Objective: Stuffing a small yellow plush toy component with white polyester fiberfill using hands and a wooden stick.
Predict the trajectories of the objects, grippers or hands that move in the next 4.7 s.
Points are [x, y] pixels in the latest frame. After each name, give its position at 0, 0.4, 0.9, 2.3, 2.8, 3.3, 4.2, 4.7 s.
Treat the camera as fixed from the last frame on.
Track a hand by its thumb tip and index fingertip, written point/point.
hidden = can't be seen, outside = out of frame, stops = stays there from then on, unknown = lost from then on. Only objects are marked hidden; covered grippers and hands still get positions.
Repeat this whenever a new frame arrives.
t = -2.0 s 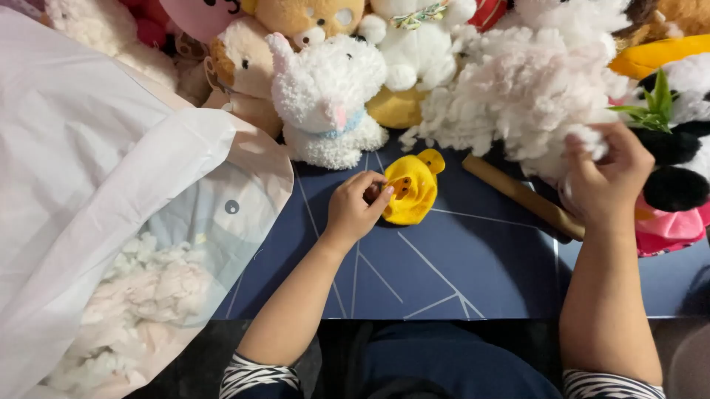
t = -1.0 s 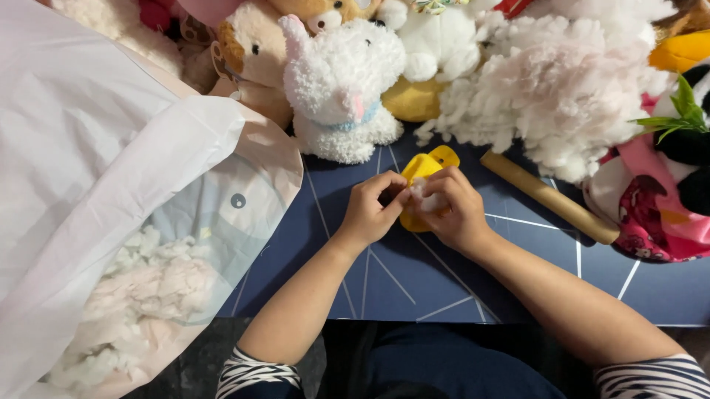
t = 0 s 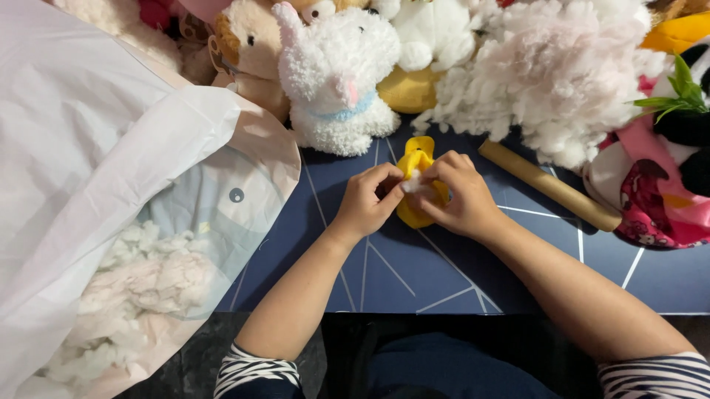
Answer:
small yellow plush shell: [419, 186] [421, 187] [425, 188] [421, 191] [421, 188] [422, 190] [408, 172] [408, 172]
tuft of white fiberfill: hidden hidden hidden hidden hidden [424, 123] [424, 123] [432, 136]
left hand: [409, 182]/[404, 185] [418, 190]/[415, 197] [414, 192]/[412, 196] [401, 178]/[405, 183] [403, 181]/[408, 184] [393, 174]/[396, 178] [380, 163]/[379, 171] [382, 164]/[382, 174]
right hand: [419, 196]/[424, 183] [425, 185]/[421, 183] [423, 186]/[430, 170] [417, 187]/[418, 183] [420, 191]/[430, 184] [447, 174]/[447, 168] [440, 142]/[433, 124] [433, 141]/[447, 151]

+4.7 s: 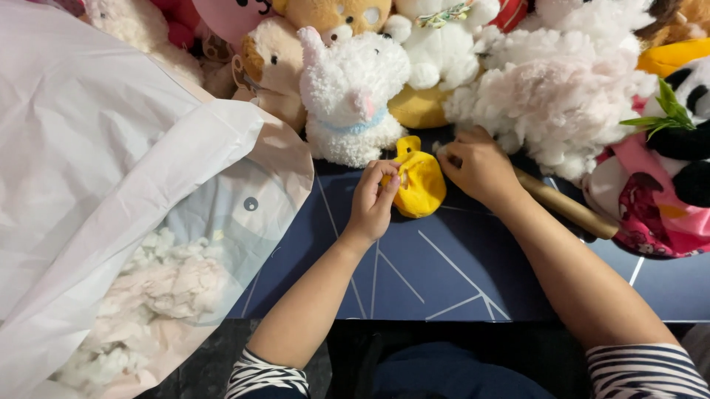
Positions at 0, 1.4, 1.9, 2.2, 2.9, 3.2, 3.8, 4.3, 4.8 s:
small yellow plush shell: [418, 182] [420, 193] [421, 188] [426, 193] [430, 188] [430, 178] [424, 168] [430, 181] [431, 180]
tuft of white fiberfill: [440, 149] [415, 168] [426, 173] [422, 179] [436, 180] [435, 174] [424, 171] hidden hidden
left hand: [393, 174]/[393, 183] [402, 173]/[404, 181] [416, 187]/[415, 195] [404, 177]/[404, 181] [417, 189]/[418, 190] [413, 186]/[413, 188] [403, 176]/[401, 179] [420, 185]/[418, 186] [416, 182]/[415, 184]
right hand: [441, 153]/[454, 163] [419, 186]/[411, 179] [422, 186]/[431, 184] [432, 184]/[437, 171] [421, 187]/[437, 165] [434, 179]/[442, 160] [427, 185]/[430, 168] [427, 191]/[425, 187] [428, 188]/[428, 181]

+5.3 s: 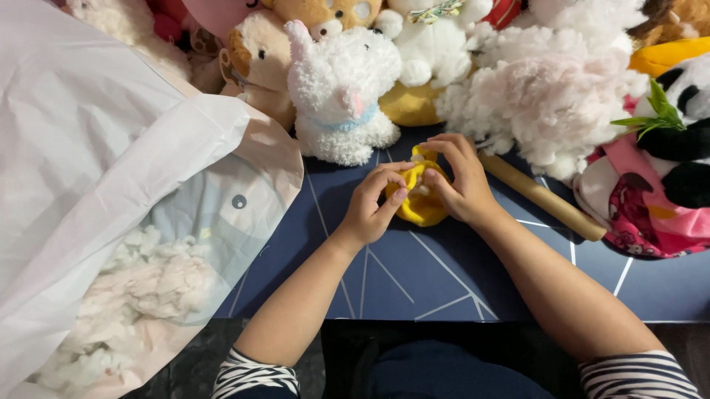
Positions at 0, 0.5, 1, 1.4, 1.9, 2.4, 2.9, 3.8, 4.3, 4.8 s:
small yellow plush shell: [423, 191] [413, 192] [407, 190] [406, 192] [417, 207] [405, 179] [409, 170] [393, 183] [398, 167] [403, 165]
left hand: [405, 186]/[404, 191] [385, 168]/[387, 171] [381, 162]/[382, 167] [382, 162]/[382, 168] [411, 192]/[412, 197] [378, 174]/[384, 176] [399, 186]/[400, 193] [374, 162]/[383, 160] [375, 165]/[361, 148] [396, 182]/[386, 192]
right hand: [425, 168]/[421, 146] [434, 161]/[439, 165] [414, 169]/[419, 170] [409, 186]/[418, 181] [406, 194]/[414, 193] [400, 190]/[409, 172] [396, 204]/[398, 187] [393, 213]/[402, 196] [392, 202]/[407, 173] [424, 184]/[413, 169]

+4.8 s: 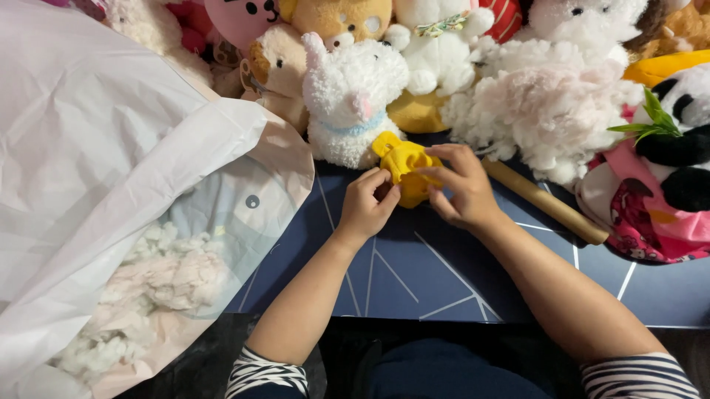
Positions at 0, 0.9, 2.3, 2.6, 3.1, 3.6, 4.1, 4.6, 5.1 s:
small yellow plush shell: [408, 168] [411, 175] [411, 178] [408, 182] [420, 177] [418, 173] [420, 174] [413, 170] [413, 171]
tuft of white fiberfill: hidden [479, 167] [408, 175] [414, 177] [422, 179] [419, 171] [438, 163] hidden hidden
left hand: [402, 184]/[392, 194] [396, 178]/[389, 190] [402, 182]/[399, 195] [402, 182]/[397, 197] [401, 182]/[401, 195] [396, 177]/[397, 190] [397, 176]/[397, 190] [408, 186]/[405, 202] [418, 199]/[399, 204]
right hand: [429, 187]/[418, 172] [488, 149]/[470, 152] [409, 191]/[410, 188] [409, 203]/[405, 200] [424, 184]/[439, 156] [426, 179]/[427, 161] [445, 161]/[447, 159] [407, 190]/[415, 192] [411, 192]/[415, 191]

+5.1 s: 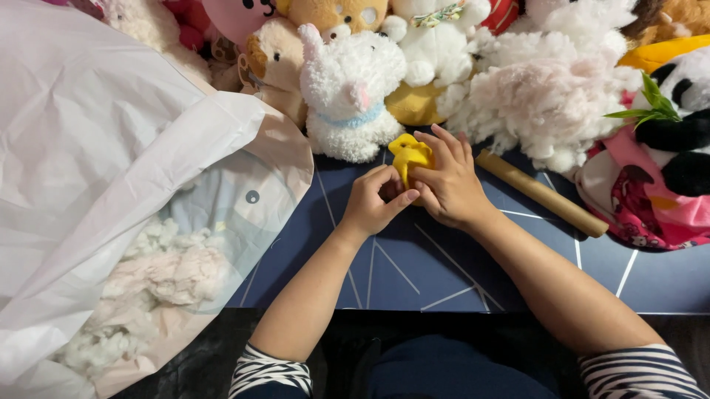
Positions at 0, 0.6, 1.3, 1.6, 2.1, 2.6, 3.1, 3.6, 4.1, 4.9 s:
small yellow plush shell: [413, 163] [420, 172] [413, 172] [414, 172] [409, 167] [410, 167] [416, 166] [414, 159] [419, 170] [451, 175]
tuft of white fiberfill: hidden [453, 103] [452, 92] [453, 98] [409, 170] [393, 178] [420, 171] hidden hidden hidden
left hand: [418, 190]/[399, 195] [418, 191]/[406, 203] [388, 170]/[377, 186] [389, 167]/[386, 184] [400, 177]/[396, 186] [393, 181]/[390, 188] [402, 176]/[396, 188] [405, 177]/[399, 186] [425, 199]/[414, 206] [413, 186]/[404, 198]
right hand: [411, 183]/[415, 183] [427, 178]/[436, 147] [456, 95]/[454, 72] [471, 99]/[454, 83] [419, 172]/[415, 169] [403, 180]/[401, 177] [410, 176]/[425, 159] [411, 181]/[410, 171] [430, 183]/[429, 151] [538, 218]/[558, 184]

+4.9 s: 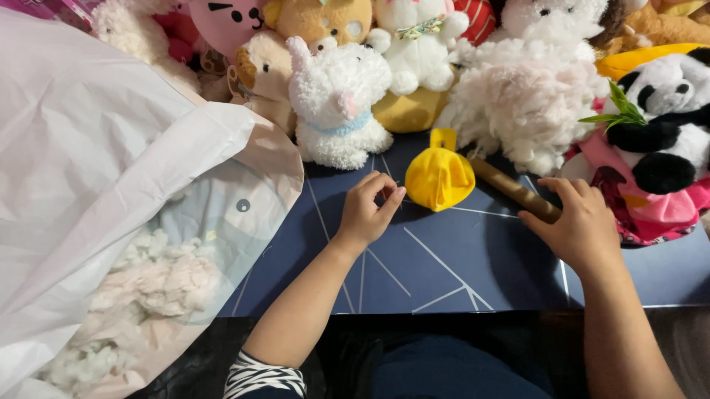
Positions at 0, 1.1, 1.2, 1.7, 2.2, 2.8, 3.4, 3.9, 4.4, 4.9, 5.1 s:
small yellow plush shell: [439, 177] [422, 177] [418, 166] [396, 158] [401, 166] [396, 160] [383, 160] [385, 160] [404, 182] stops
wooden stick: [515, 190] [457, 208] [457, 209] [438, 202] [433, 207] [458, 208] [461, 205] [471, 191] [482, 174] stops
tuft of white fiberfill: hidden hidden hidden hidden hidden hidden hidden [531, 150] [533, 143] [603, 142] [621, 134]
left hand: [403, 189]/[394, 201] [404, 186]/[395, 197] [415, 194]/[404, 203] [394, 179]/[386, 195] [411, 195]/[399, 209] [401, 185]/[392, 194] [393, 180]/[384, 189] [382, 181]/[376, 192] stops
right hand: [524, 217]/[541, 185] [479, 231]/[475, 204] [468, 229]/[466, 202] [450, 223]/[456, 199] [429, 210]/[438, 199] [471, 217]/[480, 207] [489, 222]/[495, 206] [511, 201]/[514, 191] [523, 155]/[536, 133] [582, 138]/[592, 131] [612, 131]/[631, 115]

